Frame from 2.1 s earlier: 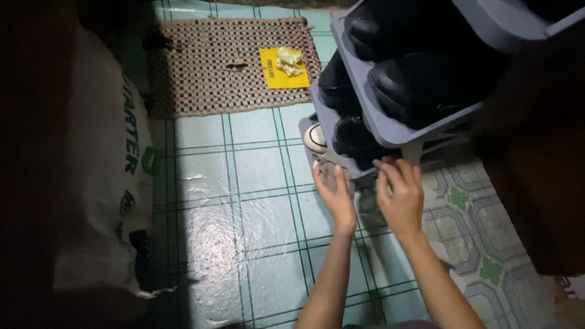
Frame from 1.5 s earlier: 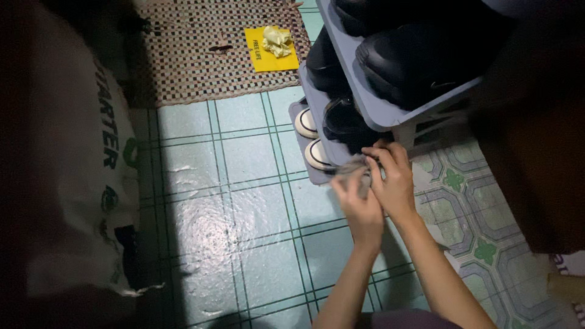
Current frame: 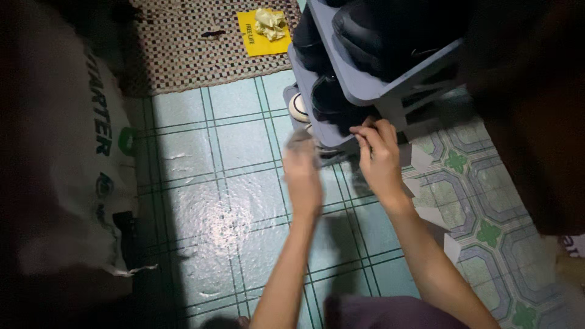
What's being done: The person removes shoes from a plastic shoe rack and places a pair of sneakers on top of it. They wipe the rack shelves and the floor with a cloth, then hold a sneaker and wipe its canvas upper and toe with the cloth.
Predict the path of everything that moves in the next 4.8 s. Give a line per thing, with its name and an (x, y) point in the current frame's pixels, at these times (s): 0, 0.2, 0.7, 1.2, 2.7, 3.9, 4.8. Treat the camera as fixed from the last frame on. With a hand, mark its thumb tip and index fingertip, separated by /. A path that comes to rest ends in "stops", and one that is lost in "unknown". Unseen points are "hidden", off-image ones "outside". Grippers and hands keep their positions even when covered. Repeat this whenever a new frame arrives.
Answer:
gray-brown cleaning cloth: (301, 146) (284, 147) (295, 151) (306, 115) (288, 79) (311, 136) (292, 61)
left hand: (309, 166)/(310, 141) (299, 162)/(291, 142) (301, 154)/(292, 146) (307, 113)/(308, 111) (294, 80)/(291, 78) (314, 131)/(320, 136) (287, 39)/(293, 52)
right hand: (358, 137)/(354, 130) (358, 137)/(354, 130) (362, 138)/(357, 129) (362, 140)/(360, 134) (361, 146)/(356, 141) (363, 141)/(357, 135) (362, 143)/(358, 141)

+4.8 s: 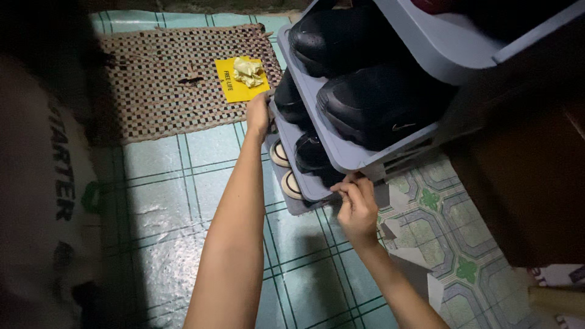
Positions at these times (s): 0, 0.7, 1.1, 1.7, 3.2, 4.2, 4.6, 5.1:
gray-brown cleaning cloth: (270, 108) (290, 179) (266, 181) (247, 148) hidden hidden hidden hidden
left hand: (264, 89)/(271, 100) (286, 163)/(293, 159) (250, 178)/(258, 172) (245, 141)/(236, 131) unknown
right hand: (342, 191)/(338, 189) (338, 189)/(333, 185) (332, 184)/(328, 177) (304, 218)/(300, 214) unknown

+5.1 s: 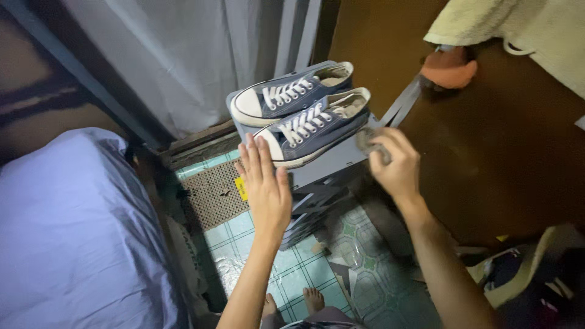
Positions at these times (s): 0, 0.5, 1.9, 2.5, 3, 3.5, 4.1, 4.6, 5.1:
gray-brown cleaning cloth: (371, 143) (288, 186) (359, 157) (356, 154) (359, 151) (354, 203) (348, 190) (335, 204) (342, 183)
left hand: (283, 166)/(261, 138) (270, 166)/(253, 137) (273, 166)/(223, 142) (273, 163)/(225, 139) (273, 160)/(227, 138) (247, 175)/(219, 160) (278, 209)/(262, 198) (276, 206)/(261, 197) (267, 208)/(252, 199)
right hand: (376, 149)/(373, 140) (295, 199)/(292, 196) (351, 171)/(350, 168) (351, 171)/(349, 166) (359, 174)/(350, 168) (349, 195)/(342, 187) (343, 203)/(340, 197) (335, 220)/(325, 204) (333, 193)/(339, 189)

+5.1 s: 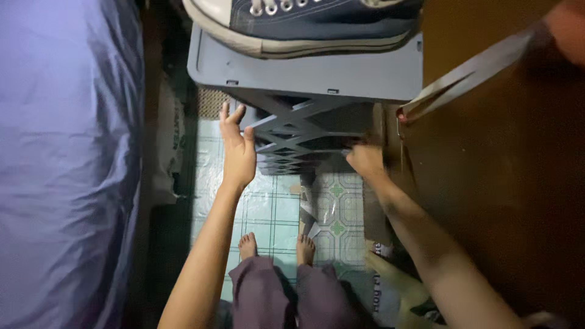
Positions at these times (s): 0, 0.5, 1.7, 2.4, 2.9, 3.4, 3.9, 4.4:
gray-brown cleaning cloth: (358, 144) (319, 159) (269, 117) (249, 119) (247, 120) (257, 137) (250, 120) (275, 119)
left hand: (249, 126)/(240, 108) (251, 119)/(241, 100) (271, 138)/(272, 113) (269, 113)/(266, 90) (266, 118)/(265, 96) (278, 134)/(274, 111) (276, 113)/(273, 93) (278, 138)/(273, 112)
right hand: (342, 149)/(352, 149) (320, 168)/(313, 151) (308, 119)/(333, 105) (332, 100)/(354, 105) (326, 103)/(347, 103) (331, 106)/(353, 114) (334, 107)/(356, 114) (334, 110)/(356, 113)

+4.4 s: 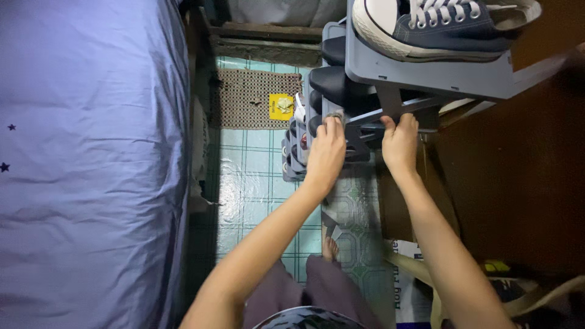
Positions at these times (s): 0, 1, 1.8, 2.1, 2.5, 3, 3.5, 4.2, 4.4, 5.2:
gray-brown cleaning cloth: (333, 123) (323, 160) (296, 161) (295, 158) (317, 153) (287, 150) (298, 127) (297, 130) (282, 127) (306, 107)
left hand: (335, 140)/(332, 117) (325, 173)/(318, 151) (307, 163)/(313, 147) (308, 158)/(310, 141) (322, 168)/(320, 148) (291, 153)/(290, 143) (305, 131)/(304, 115) (302, 138)/(310, 123) (302, 136)/(311, 120) (306, 116)/(303, 95)
right hand: (381, 116)/(397, 119) (382, 119)/(399, 125) (381, 127)/(397, 131) (383, 125)/(396, 126) (384, 121)/(399, 125) (382, 123)/(398, 126) (380, 125)/(393, 125) (381, 133)/(393, 128) (384, 140)/(396, 135) (398, 149)/(407, 145)

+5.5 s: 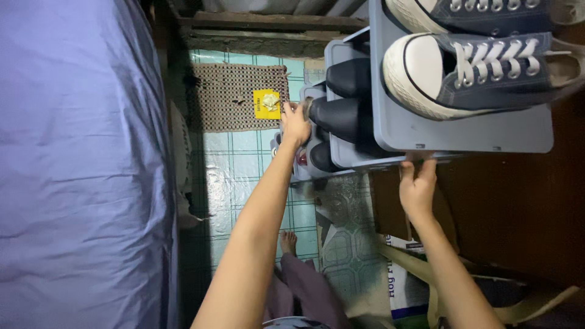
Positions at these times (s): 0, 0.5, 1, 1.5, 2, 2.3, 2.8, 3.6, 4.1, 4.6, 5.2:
gray-brown cleaning cloth: (303, 110) (294, 123) (283, 110) (274, 111) (276, 120) (272, 109) (276, 115) (283, 100) (289, 110) (297, 119) (296, 154)
left hand: (308, 118)/(306, 96) (297, 133)/(308, 113) (311, 109)/(321, 92) (303, 113)/(304, 105) (303, 123)/(313, 114) (303, 102)/(311, 90) (302, 114)/(308, 108) (309, 107)/(316, 100) (297, 123)/(309, 103) (305, 115)/(303, 104) (305, 151)/(306, 147)
right hand: (404, 159)/(415, 151) (410, 170)/(418, 163) (415, 183)/(419, 172) (418, 182)/(420, 174) (412, 173)/(422, 161) (409, 173)/(424, 162) (411, 177)/(418, 169) (407, 181)/(414, 168) (411, 191)/(413, 187) (410, 179)/(420, 167) (401, 162)/(408, 159)

